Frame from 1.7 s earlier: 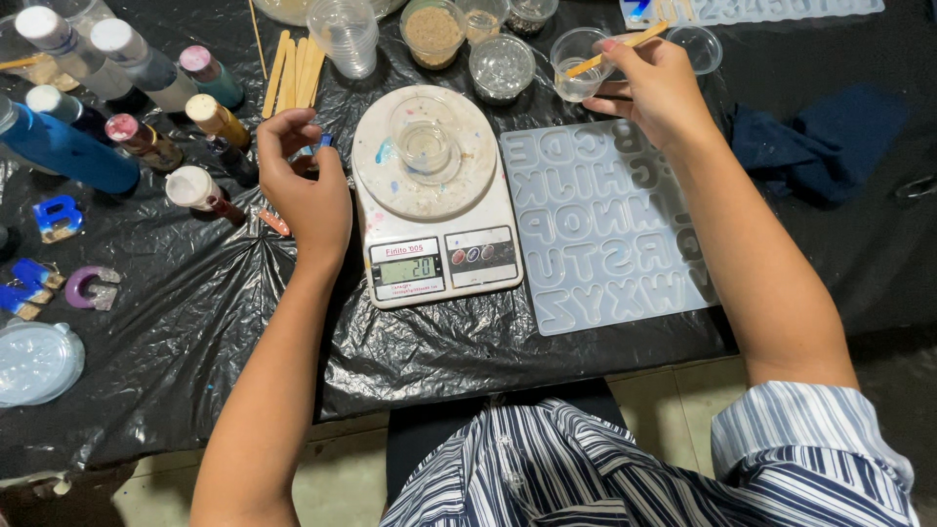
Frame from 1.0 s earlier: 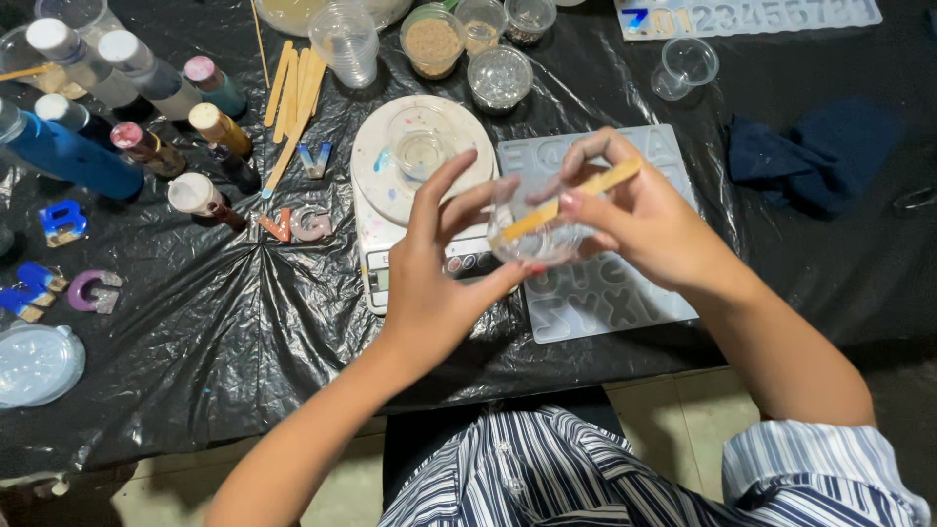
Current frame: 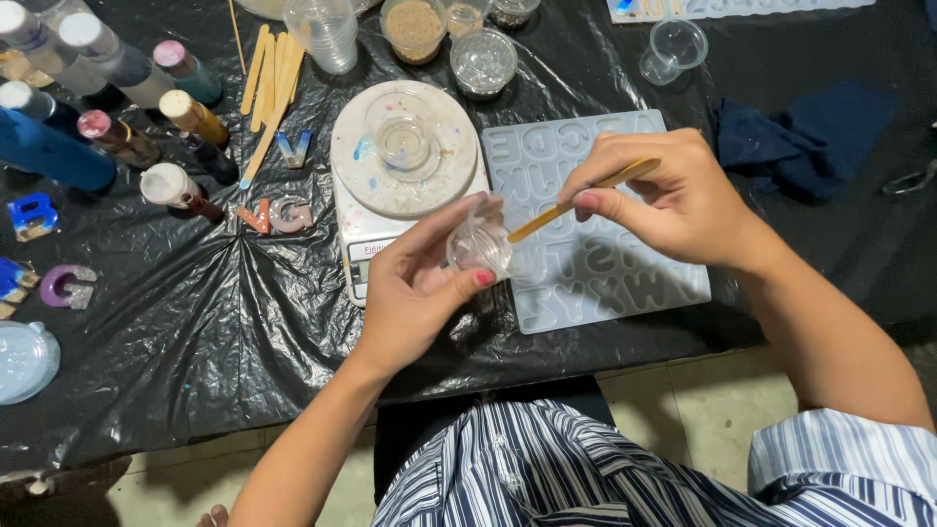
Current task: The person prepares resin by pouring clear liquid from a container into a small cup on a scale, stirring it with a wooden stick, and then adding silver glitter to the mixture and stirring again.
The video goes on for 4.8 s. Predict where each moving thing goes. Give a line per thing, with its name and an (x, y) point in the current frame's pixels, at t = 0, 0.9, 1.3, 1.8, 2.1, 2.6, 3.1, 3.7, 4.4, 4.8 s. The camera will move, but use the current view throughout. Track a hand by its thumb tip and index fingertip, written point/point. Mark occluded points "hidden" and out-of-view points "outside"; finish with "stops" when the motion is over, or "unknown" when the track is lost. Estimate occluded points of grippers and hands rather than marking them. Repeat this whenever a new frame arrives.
small clear plastic cup: (482, 246) (516, 259) (517, 274) (523, 271) (522, 272) (516, 268) (513, 271) (511, 269) stops
wooden craft stick: (583, 199) (550, 234) (587, 210) (593, 197) (597, 195) (610, 183) (615, 198) (610, 217) (568, 236) (572, 236)
left hand: (494, 276)/(478, 200) (541, 287)/(498, 229) (538, 307)/(490, 240) (542, 303)/(481, 235) (542, 305)/(481, 244) (537, 302)/(476, 247) (531, 306)/(485, 247) (475, 282)/(490, 234) (476, 268)/(495, 231) (466, 261)/(502, 225)
right hand: (569, 197)/(562, 202) (538, 235)/(538, 238) (597, 186)/(570, 211) (600, 175)/(588, 191) (603, 171)/(593, 190) (614, 156)/(604, 179) (632, 194)/(612, 196) (626, 219)/(601, 220) (566, 241)/(553, 243) (574, 239)/(557, 239)

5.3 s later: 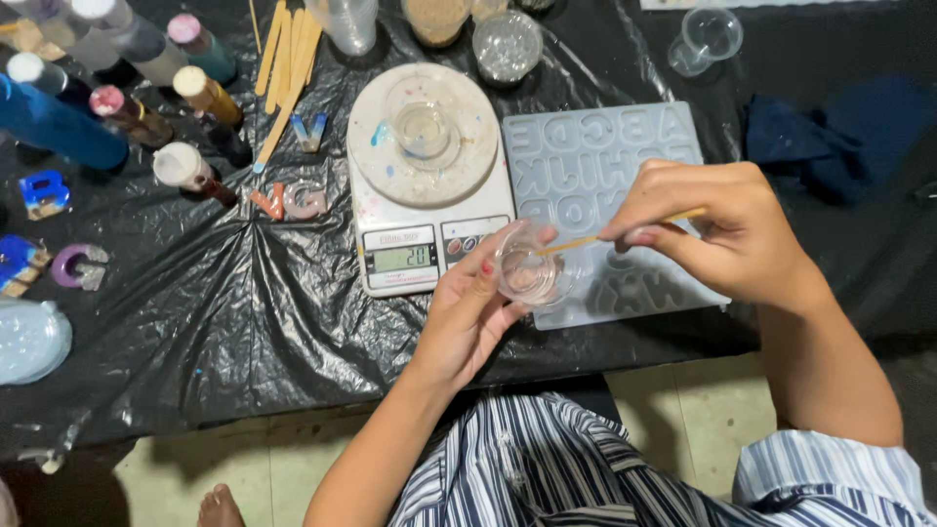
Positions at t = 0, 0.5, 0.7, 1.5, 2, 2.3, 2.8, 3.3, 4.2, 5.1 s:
small clear plastic cup: (533, 265) (532, 263) (527, 260) (488, 246) (480, 244) (489, 254) (508, 271) (503, 276) (495, 283) (578, 122)
wooden craft stick: (621, 231) (673, 203) (649, 215) (591, 271) (577, 289) (620, 252) (583, 250) (610, 235) (566, 318) (624, 105)
left hand: (497, 265)/(527, 223) (498, 266)/(523, 226) (522, 292)/(498, 250) (522, 269)/(449, 228) (516, 260)/(445, 232) (521, 280)/(446, 232) (534, 298)/(480, 236) (531, 299)/(486, 244) (533, 312)/(478, 247) (584, 165)/(562, 78)
right hand: (621, 236)/(605, 238) (705, 207)/(671, 210) (677, 201)/(664, 185) (600, 283)/(584, 267) (581, 300)/(563, 285) (646, 247)/(613, 249) (595, 239)/(577, 246) (615, 225)/(598, 232) (561, 317)/(548, 318) (636, 100)/(611, 38)

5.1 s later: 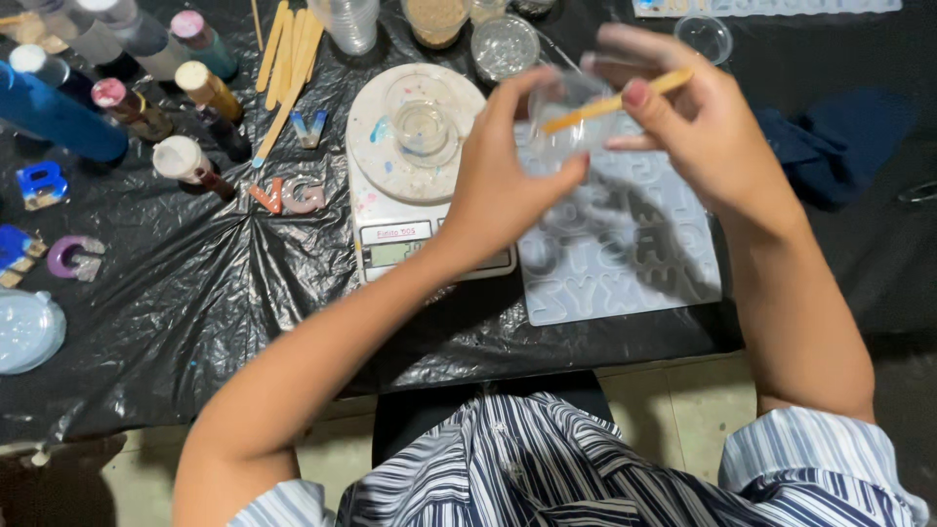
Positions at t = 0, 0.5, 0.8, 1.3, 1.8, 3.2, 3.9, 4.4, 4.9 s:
small clear plastic cup: (571, 117) (607, 45) (597, 50) stops
wooden craft stick: (616, 102) (630, 48) stops
small clear plastic cup: (419, 123) (419, 123) (419, 123) (419, 123) (422, 123) (444, 148) stops
left hand: (577, 159)/(556, 74) (612, 72)/outside (596, 88)/(569, 0) (557, 115)/(555, 8) (447, 146)/(364, 51) (465, 194)/(409, 91) (356, 127)/(356, 82) (278, 60)/(283, 42) (256, 31)/(260, 20)
right hand: (627, 93)/(603, 35) (746, 20)/outside (745, 33)/(741, 5) (687, 57)/(738, 14) (672, 75)/(725, 23) (660, 85)/(700, 31) (496, 99)/(505, 67) (454, 91)/(457, 59) (512, 101)/(515, 68)

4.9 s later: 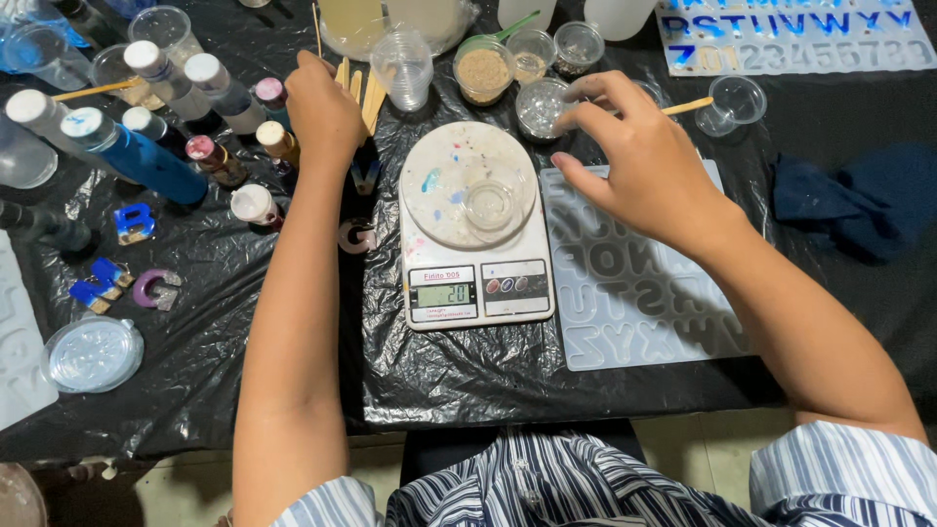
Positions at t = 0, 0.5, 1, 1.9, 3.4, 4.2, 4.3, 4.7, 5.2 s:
wooden craft stick: hidden (604, 34) (570, 117) (435, 111) (498, 38) (457, 107) (463, 106) (459, 110) (462, 115)
clear tub of silver glitter: (543, 111) (543, 111) (543, 111) (394, 124) (390, 138) (403, 145) stops
left hand: (324, 89)/(328, 79) (592, 52)/(582, 19) (473, 82)/(480, 56) (448, 139)/(380, 79) (436, 140)/(313, 56) (457, 145)/(324, 73) (459, 147)/(326, 74) stops
right hand: (561, 159)/(565, 131) (588, 39)/outside (573, 131)/(574, 124) (399, 136)/(406, 137) outside/(547, 12) (468, 79)/(464, 90) (475, 79)/(470, 92) (465, 87)/(458, 102) (468, 93)/(468, 99)

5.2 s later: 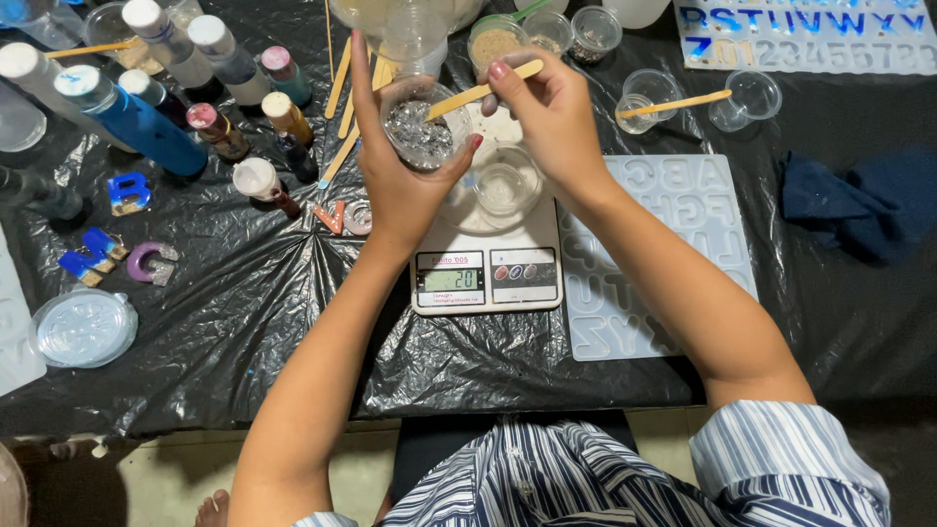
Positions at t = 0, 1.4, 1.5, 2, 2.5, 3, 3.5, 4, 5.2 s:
wooden craft stick: (483, 91) (570, 145) (578, 112) (470, 95) (499, 88) (567, 146) (493, 97) (480, 105) (552, 175)
left hand: (482, 127)/(353, 42) (470, 119)/(339, 46) (468, 118)/(338, 45) (477, 128)/(352, 45) (476, 127)/(350, 47) (472, 120)/(342, 49) (471, 128)/(344, 49) (481, 134)/(352, 52) (457, 127)/(343, 68)
right hand: (490, 68)/(489, 75) (575, 133)/(568, 140) (597, 92)/(585, 104) (474, 75)/(470, 85) (517, 69)/(506, 76) (578, 135)/(570, 141) (529, 68)/(503, 88) (513, 74)/(484, 93) (587, 188)/(564, 179)

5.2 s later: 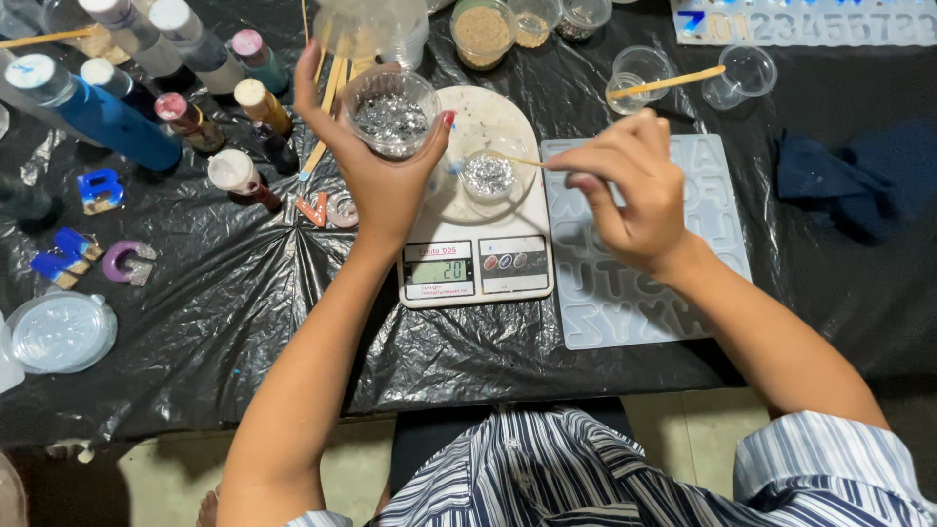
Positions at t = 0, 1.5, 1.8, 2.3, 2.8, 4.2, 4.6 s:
wooden craft stick: (539, 162) (708, 99) (710, 100) (715, 99) (707, 102) (527, 142) (526, 153)
clear tub of silver glitter: (391, 113) (572, 66) (572, 75) (570, 72) (572, 75) (566, 64) (566, 64)
left hand: (439, 113)/(313, 52) (574, 117)/(553, 68) (573, 92)/(607, 47) (570, 93)/(600, 66) (572, 94)/(597, 64) (514, 209)/(462, 111) (509, 207)/(464, 118)
right hand: (574, 176)/(552, 166) (788, 99)/(748, 98) (787, 102)/(750, 102) (793, 100)/(758, 103) (782, 102)/(749, 101) (528, 126)/(525, 140) (525, 141)/(522, 151)

